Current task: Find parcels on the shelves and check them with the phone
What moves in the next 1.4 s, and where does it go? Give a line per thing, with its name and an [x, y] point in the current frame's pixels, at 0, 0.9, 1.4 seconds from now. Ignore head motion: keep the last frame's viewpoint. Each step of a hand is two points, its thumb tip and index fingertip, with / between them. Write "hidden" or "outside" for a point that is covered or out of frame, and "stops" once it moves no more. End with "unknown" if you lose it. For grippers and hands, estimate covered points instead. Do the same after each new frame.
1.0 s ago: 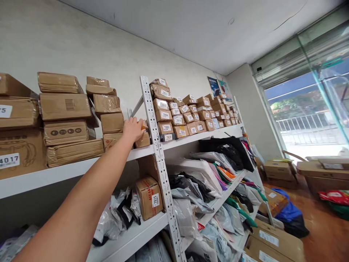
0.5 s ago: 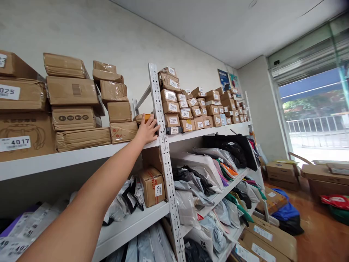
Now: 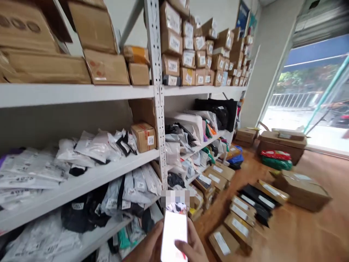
smartphone: [174, 236] [144, 258] [143, 261]
left hand: [156, 226]/[175, 229] [126, 248]/[142, 244] [127, 256]/[136, 246]
right hand: [171, 242]/[174, 219] [152, 258]/[151, 232] [146, 246]/[147, 234]

